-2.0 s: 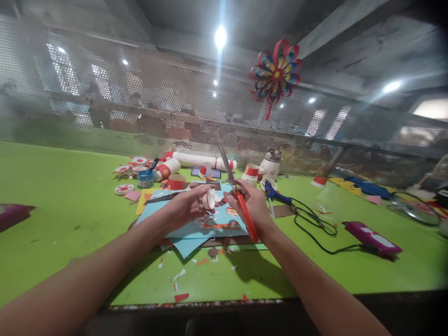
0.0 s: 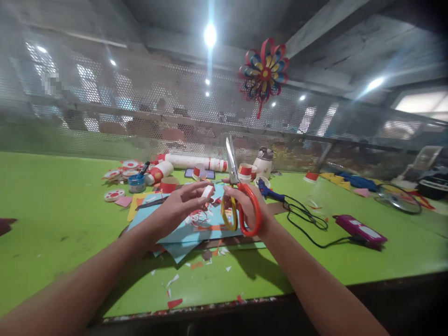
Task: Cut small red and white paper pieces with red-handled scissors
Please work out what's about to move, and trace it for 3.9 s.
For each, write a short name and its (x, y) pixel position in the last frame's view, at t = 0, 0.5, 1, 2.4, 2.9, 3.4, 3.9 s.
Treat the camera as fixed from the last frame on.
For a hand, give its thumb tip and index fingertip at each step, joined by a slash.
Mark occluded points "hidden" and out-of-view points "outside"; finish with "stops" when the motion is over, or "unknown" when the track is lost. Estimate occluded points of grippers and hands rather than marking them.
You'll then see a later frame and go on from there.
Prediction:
red and yellow handled scissors: (235, 182) (229, 188) (216, 209) (220, 218) stops
small white paper cup base: (208, 193) (197, 189) (185, 184) (184, 172) (183, 169) stops
left hand: (206, 198)/(212, 184) (189, 184)/(200, 183) (179, 177)/(189, 176) (174, 175)/(187, 165) (171, 173)/(185, 162) stops
right hand: (226, 186)/(224, 186) (225, 187)/(220, 197) (217, 203)/(216, 227) (208, 227)/(208, 223) (208, 232)/(212, 211) (208, 232)/(211, 215) (208, 232)/(210, 220)

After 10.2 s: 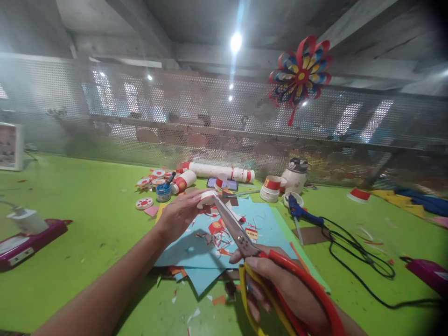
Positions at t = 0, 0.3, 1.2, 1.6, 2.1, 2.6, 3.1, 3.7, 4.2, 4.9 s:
red and yellow handled scissors: (249, 249) (250, 247) (247, 255) (248, 255) (247, 255) (248, 255) (251, 254) (250, 254) (254, 254) (254, 258)
small white paper cup base: (207, 199) (208, 199) (201, 201) (202, 204) (203, 204) (204, 204) (204, 205) (204, 206) stops
left hand: (202, 199)/(214, 191) (202, 199)/(214, 193) (196, 195)/(211, 197) (197, 197)/(208, 199) (197, 197)/(209, 201) (197, 197)/(210, 203) (198, 198)/(211, 203) (198, 197)/(211, 204) (200, 198)/(212, 205) (202, 201)/(214, 211)
right hand: (246, 256)/(239, 269) (247, 254)/(235, 257) (244, 267)/(238, 274) (246, 267)/(255, 300) (243, 263)/(241, 294) (246, 262)/(238, 276) (252, 265)/(242, 268) (256, 274)/(246, 276) (260, 271)/(249, 265) (265, 283)/(251, 267)

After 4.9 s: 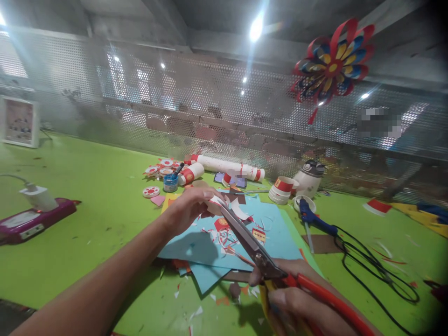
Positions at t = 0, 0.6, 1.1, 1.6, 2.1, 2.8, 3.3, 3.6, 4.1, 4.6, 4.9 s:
red and yellow handled scissors: (266, 264) (268, 266) (267, 264) (268, 251) (266, 258) (277, 243) (266, 252) stops
small white paper cup base: (216, 205) (218, 208) (220, 203) (221, 193) (219, 194) (220, 192) (222, 191) (223, 191) (225, 193) stops
left hand: (213, 196)/(226, 208) (214, 197)/(228, 209) (217, 196)/(228, 204) (222, 199)/(227, 183) (227, 201)/(227, 185) (229, 198)/(224, 183) (227, 202)/(226, 183) (226, 203)/(227, 181) (227, 203)/(229, 182) (229, 205)/(229, 181) (230, 206)/(229, 184)
right hand: (278, 294)/(261, 272) (279, 292)/(260, 273) (280, 292)/(259, 272) (264, 272)/(249, 257) (267, 269)/(254, 240) (279, 255)/(270, 227) (271, 266)/(256, 236) (271, 266)/(260, 233) (279, 265)/(267, 232) (275, 265)/(264, 233) (271, 268)/(264, 235)

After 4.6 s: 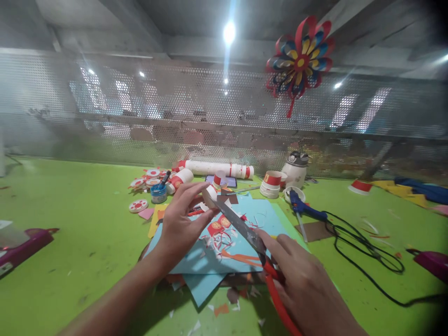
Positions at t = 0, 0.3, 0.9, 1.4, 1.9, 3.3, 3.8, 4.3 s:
red and yellow handled scissors: (260, 248) (260, 249) (263, 250) (264, 250) (278, 243) (277, 238) (274, 256) (286, 264)
small white paper cup base: (210, 196) (211, 197) (211, 197) (210, 196) (218, 203) (226, 210) (207, 209) (216, 222)
left hand: (215, 209)/(213, 185) (217, 211)/(212, 188) (217, 212)/(213, 187) (216, 212)/(212, 186) (221, 218)/(223, 192) (217, 216)/(232, 202) (195, 199)/(215, 205) (209, 213)/(225, 221)
right hand: (268, 263)/(255, 232) (265, 267)/(255, 234) (270, 266)/(257, 234) (272, 266)/(258, 236) (278, 252)/(263, 239) (268, 247)/(260, 227) (306, 261)/(263, 271) (298, 251)/(277, 270)

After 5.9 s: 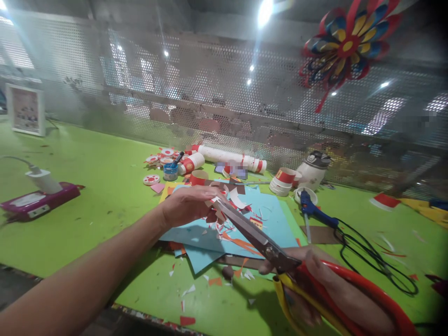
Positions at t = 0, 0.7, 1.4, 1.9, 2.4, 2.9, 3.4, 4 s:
red and yellow handled scissors: hidden (277, 260) (276, 258) (275, 257) (277, 260) (279, 262) (289, 235) (280, 226)
small white paper cup base: (219, 208) (218, 207) (218, 208) (218, 207) (217, 211) (217, 212) (220, 197) (217, 188)
left hand: (213, 196)/(223, 210) (213, 197)/(226, 208) (214, 197)/(224, 208) (214, 195)/(225, 203) (216, 200)/(227, 211) (216, 202)/(227, 210) (214, 191)/(231, 191) (210, 177)/(227, 176)

